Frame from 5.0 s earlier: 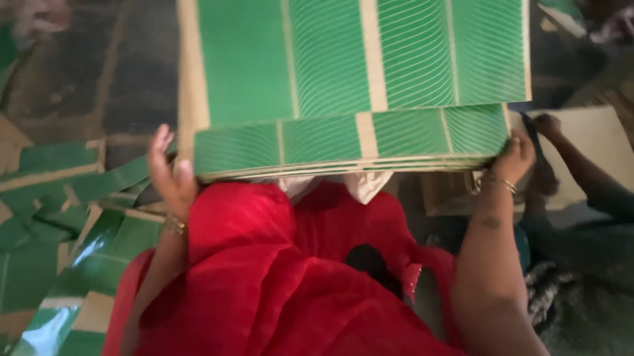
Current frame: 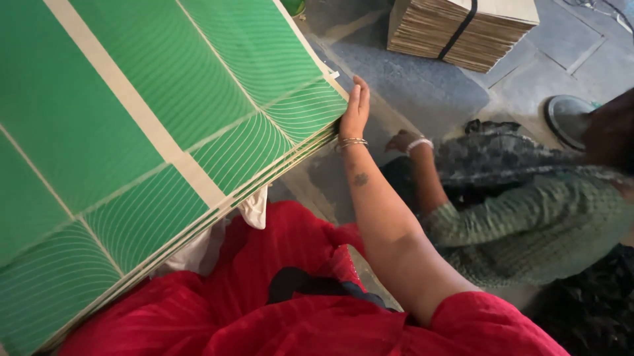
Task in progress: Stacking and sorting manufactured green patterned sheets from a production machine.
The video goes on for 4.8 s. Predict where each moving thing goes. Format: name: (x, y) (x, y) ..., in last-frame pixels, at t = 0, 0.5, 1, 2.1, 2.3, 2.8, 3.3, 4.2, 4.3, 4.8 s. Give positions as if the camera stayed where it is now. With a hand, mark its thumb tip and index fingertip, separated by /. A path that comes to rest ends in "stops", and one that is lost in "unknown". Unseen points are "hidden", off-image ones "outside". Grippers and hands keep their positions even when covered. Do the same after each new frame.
stack of green patterned sheets: (158, 183) (137, 155) (171, 177) (176, 185) (159, 145) (163, 131) (191, 151) (189, 156) (188, 162) (164, 143)
right hand: (358, 87)/(355, 77) (354, 85)/(350, 82) (363, 83)/(355, 79) (362, 75)/(354, 69) (363, 83)/(360, 77) (381, 74)/(370, 74) (387, 70)/(370, 67) (381, 72)/(379, 67) (384, 71)/(383, 63) (392, 74)/(372, 71)

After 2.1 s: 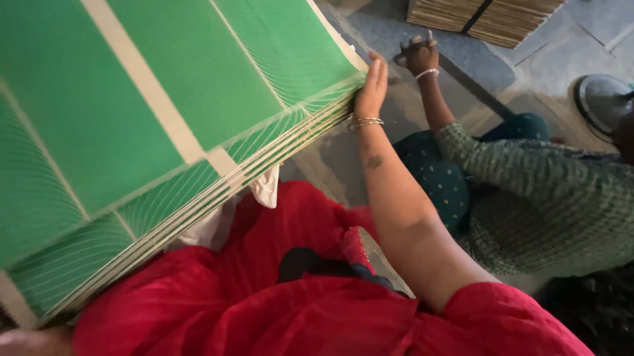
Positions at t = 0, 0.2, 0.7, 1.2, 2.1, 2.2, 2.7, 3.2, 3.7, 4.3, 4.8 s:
stack of green patterned sheets: (178, 173) (158, 137) (164, 119) (194, 141) (191, 146) (190, 153) (164, 131) (187, 153) (159, 135) (53, 252) (112, 198)
right hand: (377, 62)/(369, 54) (377, 70)/(374, 63) (398, 61)/(385, 60) (405, 57)/(386, 54) (398, 59)/(396, 54) (402, 58)/(400, 50) (411, 62)/(389, 57) (416, 64)/(404, 48) (400, 53)/(401, 45) (241, 184)/(231, 138) (250, 190)/(257, 151)

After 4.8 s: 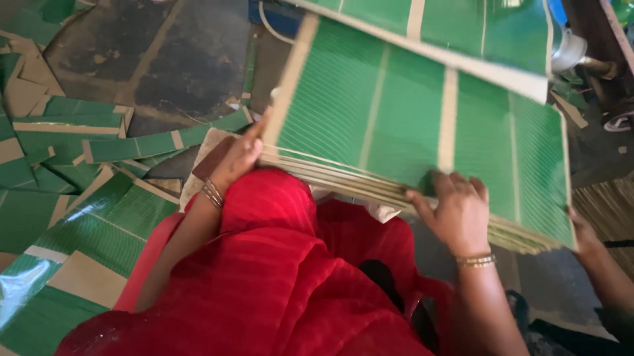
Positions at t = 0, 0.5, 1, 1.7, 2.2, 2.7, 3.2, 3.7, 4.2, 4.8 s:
stack of green patterned sheets: (416, 133) (495, 254) stops
stack of green patterned sheets: hidden (392, 82) (371, 133) (374, 132) (377, 136) (381, 169) (376, 174) (378, 171) (384, 170) (378, 188)
green patterned sheet: hidden hidden hidden hidden (414, 30) (402, 95) (381, 124) hidden hidden hidden
green patterned sheet: hidden hidden hidden hidden hidden hidden hidden hidden (418, 47) (437, 92)
left hand: (257, 139)/(260, 112) (241, 100)/(234, 87) (247, 149)/(242, 131) (240, 135)/(236, 124) (248, 141)/(242, 133) (288, 88)/(248, 43) (274, 46)/(271, 35) (217, 131)/(230, 126) (257, 156)/(260, 140) (292, 96)/(264, 70)
right hand: (406, 193)/(432, 172) (355, 253)/(363, 209) (384, 205)/(390, 174) (509, 206)/(505, 201) (503, 209)/(502, 206) (511, 208)/(509, 203) (546, 222)/(517, 206) (539, 219)/(510, 204) (499, 189)/(517, 183) (527, 216)/(521, 207)

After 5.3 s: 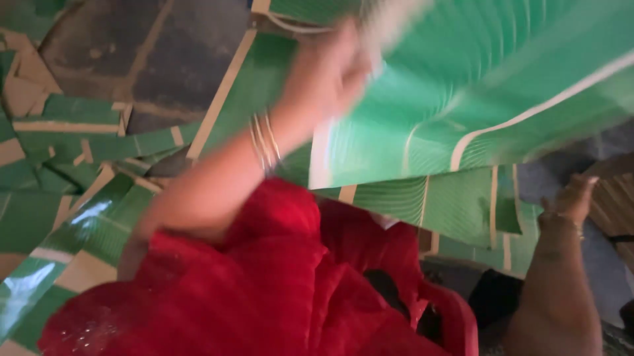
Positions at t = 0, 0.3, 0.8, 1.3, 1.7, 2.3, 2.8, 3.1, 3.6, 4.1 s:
stack of green patterned sheets: (367, 188) (367, 188) (375, 151) (384, 153) (377, 121) (378, 152) (381, 121) (388, 131) (389, 132) (379, 135)
green patterned sheet: (466, 99) (439, 74) (380, 132) hidden hidden hidden hidden hidden hidden hidden
green patterned sheet: hidden hidden hidden hidden hidden hidden hidden (433, 33) (494, 53) (469, 34)
left hand: (369, 69)/(358, 57) (288, 30)/(280, 20) (268, 97)/(253, 84) (250, 119)/(250, 127) (243, 131)/(243, 126) (231, 129)/(235, 125) (239, 122)/(233, 103) (288, 43)/outside (389, 17)/(397, 13) outside
right hand: (595, 179)/(578, 175) (589, 163)/(579, 159) (511, 194)/(514, 198) (522, 203)/(514, 202) (528, 196)/(516, 192) (533, 210)/(515, 204) (516, 205)/(519, 195) (518, 206)/(522, 202) (518, 207)/(521, 202) (512, 204)/(515, 201)

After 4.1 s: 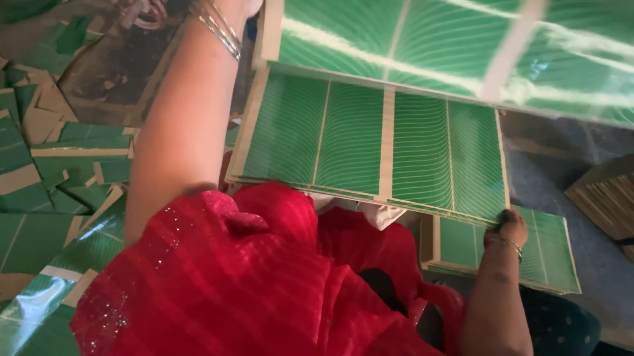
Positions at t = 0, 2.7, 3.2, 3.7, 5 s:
stack of green patterned sheets: (374, 146) (382, 147) (383, 159) (378, 126) (383, 140)
left hand: outside (272, 115)/(255, 101) (296, 163)/(285, 129) (250, 146)/(237, 131) (230, 143)/(225, 128)
right hand: (509, 209)/(512, 205) (554, 223)/(529, 211) (433, 185)/(449, 172) (527, 200)/(513, 199) (554, 207)/(530, 208)

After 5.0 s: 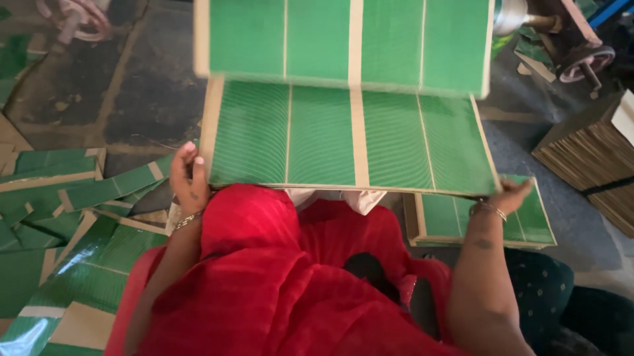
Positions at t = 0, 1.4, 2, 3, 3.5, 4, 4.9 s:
stack of green patterned sheets: (349, 136) (335, 153) (343, 140) (349, 120) (343, 124) (350, 139) (351, 137)
green patterned sheet: hidden hidden hidden (380, 20) (375, 28) (370, 36) (349, 122)
left hand: (199, 159)/(192, 145) (200, 161)/(180, 140) (204, 165)/(201, 156) (242, 19)/(217, 18) unknown
right hand: (525, 177)/(504, 180) (347, 192)/(359, 158) (351, 188)/(363, 161) (351, 200)/(363, 152) (351, 198)/(361, 151) (352, 201)/(363, 156) (363, 198)/(379, 167)

